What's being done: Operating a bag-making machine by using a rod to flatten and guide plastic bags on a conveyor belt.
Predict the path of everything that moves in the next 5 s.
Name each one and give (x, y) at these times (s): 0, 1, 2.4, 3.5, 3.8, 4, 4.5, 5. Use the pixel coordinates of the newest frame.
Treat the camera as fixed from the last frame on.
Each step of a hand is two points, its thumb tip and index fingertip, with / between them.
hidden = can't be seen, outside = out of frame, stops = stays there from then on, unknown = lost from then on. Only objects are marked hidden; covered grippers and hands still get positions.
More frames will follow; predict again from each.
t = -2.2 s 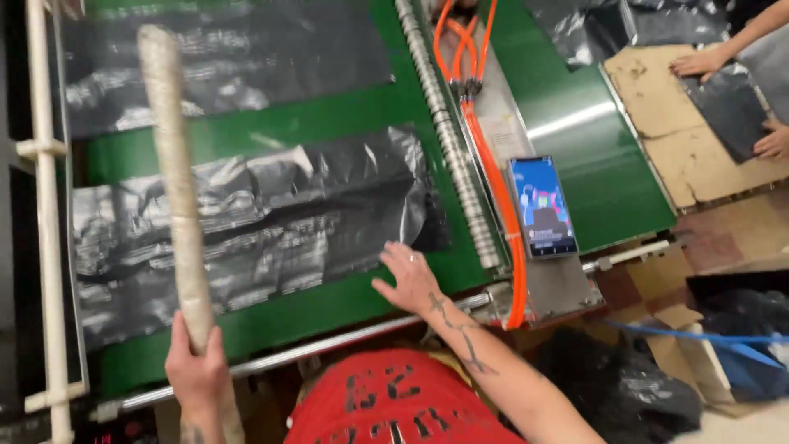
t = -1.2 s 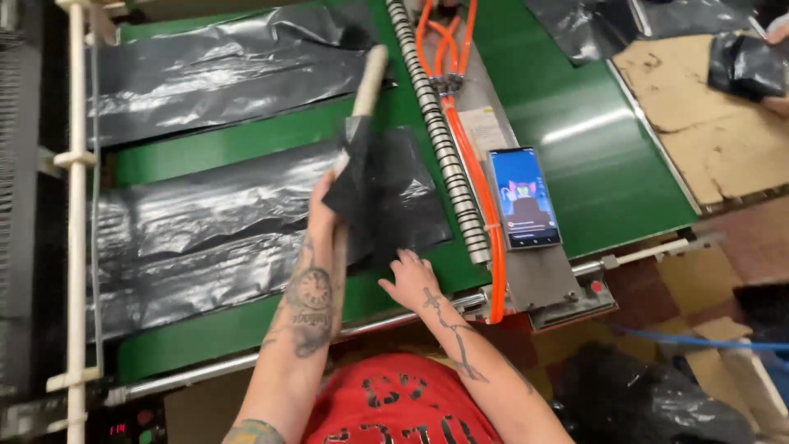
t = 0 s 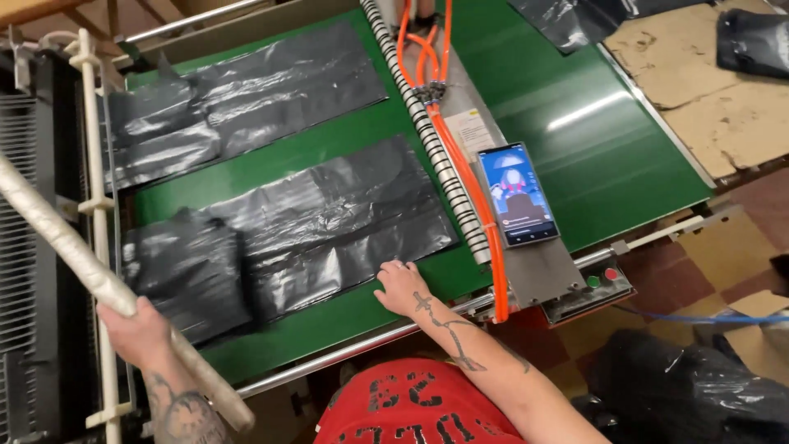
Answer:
tape-wrapped white rod: (111, 290) (132, 270) (329, 229) (208, 248) (363, 206) (329, 218) (187, 336) (169, 286)
left hand: (139, 301)/(104, 300) (160, 304)/(140, 285) (333, 239)/(322, 216) (223, 243)/(199, 240) (351, 192)/(349, 177) (334, 211)/(326, 196) (220, 348)/(179, 346) (184, 282)/(148, 281)
right hand: (375, 291)/(382, 281) (376, 293)/(383, 268) (381, 291)/(384, 273) (508, 242)/(523, 202) (488, 345)/(480, 287) (386, 359)/(384, 334) (384, 310)/(388, 281) (387, 305)/(389, 280)

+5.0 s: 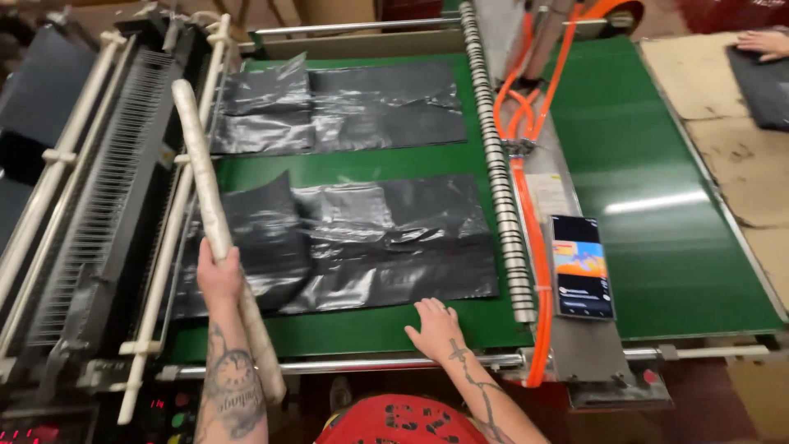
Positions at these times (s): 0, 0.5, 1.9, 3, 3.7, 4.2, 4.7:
tape-wrapped white rod: (222, 247) (398, 224) (312, 206) (202, 294) (371, 217) (308, 296) (217, 280)
left hand: (236, 247)/(206, 236) (410, 216)/(395, 202) (323, 210)/(312, 198) (226, 320)/(192, 313) (378, 213)/(375, 200) (305, 321)/(294, 295) (236, 309)/(208, 297)
right hand: (407, 329)/(416, 306) (407, 328)/(415, 312) (568, 324)/(602, 262) (467, 429)/(484, 399) (381, 397)/(393, 390) (407, 335)/(423, 317) (408, 327)/(419, 304)

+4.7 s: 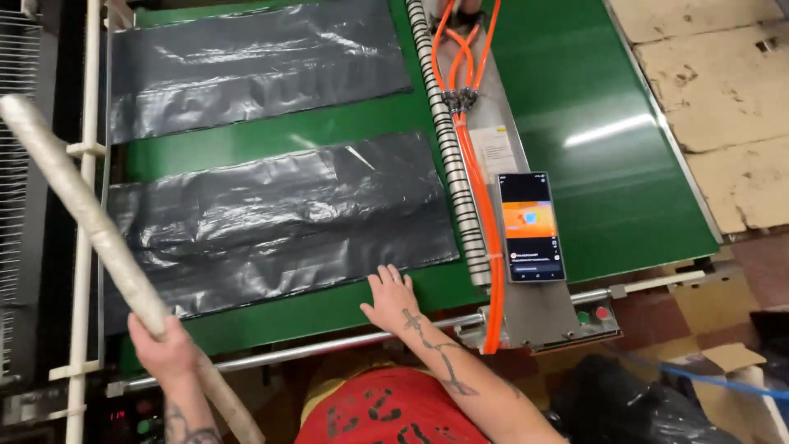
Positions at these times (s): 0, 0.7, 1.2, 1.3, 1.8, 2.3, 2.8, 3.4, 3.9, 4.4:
tape-wrapped white rod: (139, 294) (378, 192) (256, 236) (230, 271) (100, 303) (221, 226) (180, 302) (189, 306) (190, 312) (128, 242)
left hand: (169, 320)/(133, 312) (388, 190)/(377, 167) (264, 279)/(239, 251) (241, 309)/(217, 287) (140, 317)/(89, 321) (230, 228)/(216, 219) (198, 333)/(171, 317) (208, 343)/(176, 329) (209, 343)/(177, 330) (150, 249)/(138, 249)
right hand: (362, 305)/(372, 280) (365, 305)/(373, 289) (360, 298)/(369, 282) (363, 301)/(372, 288) (364, 306)/(374, 293) (363, 311)/(372, 305) (360, 324)/(391, 335) stops

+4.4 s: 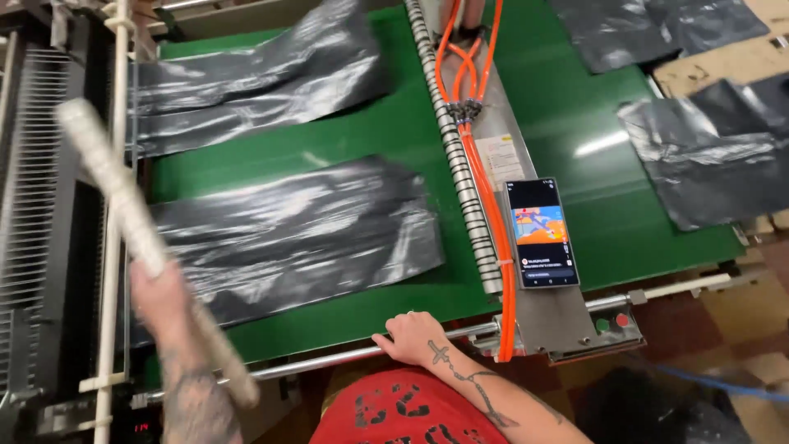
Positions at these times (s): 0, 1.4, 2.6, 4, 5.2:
tape-wrapped white rod: (153, 257) (120, 308) (379, 185) (276, 181) (134, 308)
left hand: (173, 263)/(162, 264) (167, 347)/(130, 344) (388, 185)/(380, 173) (289, 191)/(268, 180) (177, 324)/(132, 331)
right hand: (374, 337)/(404, 343) (380, 317)/(387, 289) (385, 307)/(386, 290) (382, 298)/(390, 282) (375, 310)/(382, 285)

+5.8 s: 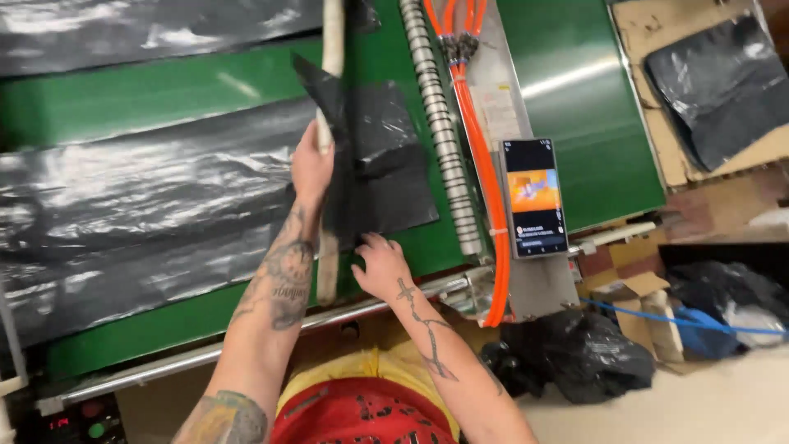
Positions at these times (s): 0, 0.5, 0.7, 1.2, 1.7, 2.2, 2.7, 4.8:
tape-wrapped white rod: (327, 130) (216, 266) (146, 306) (33, 276) (340, 172) (155, 289) (39, 314) (239, 111)
left hand: (335, 142)/(315, 121) (225, 312)/(206, 277) (177, 335)/(131, 322) (81, 290)/(11, 292) (348, 161)/(333, 142) (178, 321)/(149, 300) (75, 321)/(14, 323) (254, 120)/(242, 113)

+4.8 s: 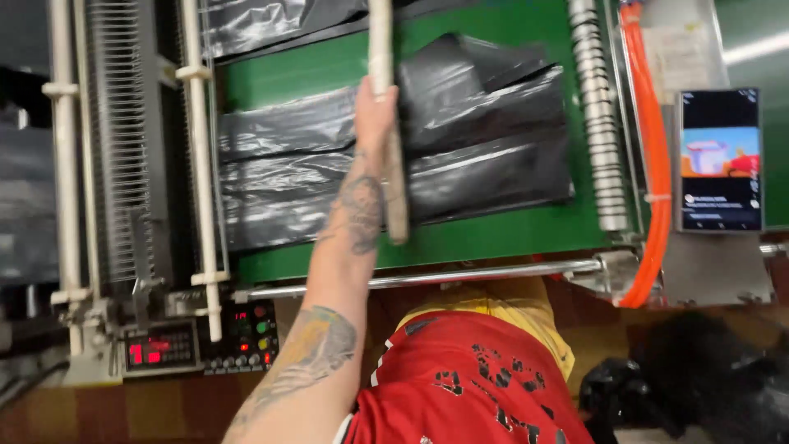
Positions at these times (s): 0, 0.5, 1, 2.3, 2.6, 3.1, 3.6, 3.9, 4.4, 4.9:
tape-wrapped white rod: (382, 80) (411, 85) (210, 145) (368, 200) (283, 206) (211, 172) (495, 90) (404, 114) (262, 238) (283, 188)
left hand: (393, 88)/(384, 82) (421, 79)/(413, 61) (212, 138)/(202, 118) (366, 236)/(356, 201) (305, 251)/(275, 231) (224, 175)/(203, 172) (501, 108)/(487, 81) (412, 113)/(405, 98) (284, 264)/(253, 251) (305, 201)/(279, 190)

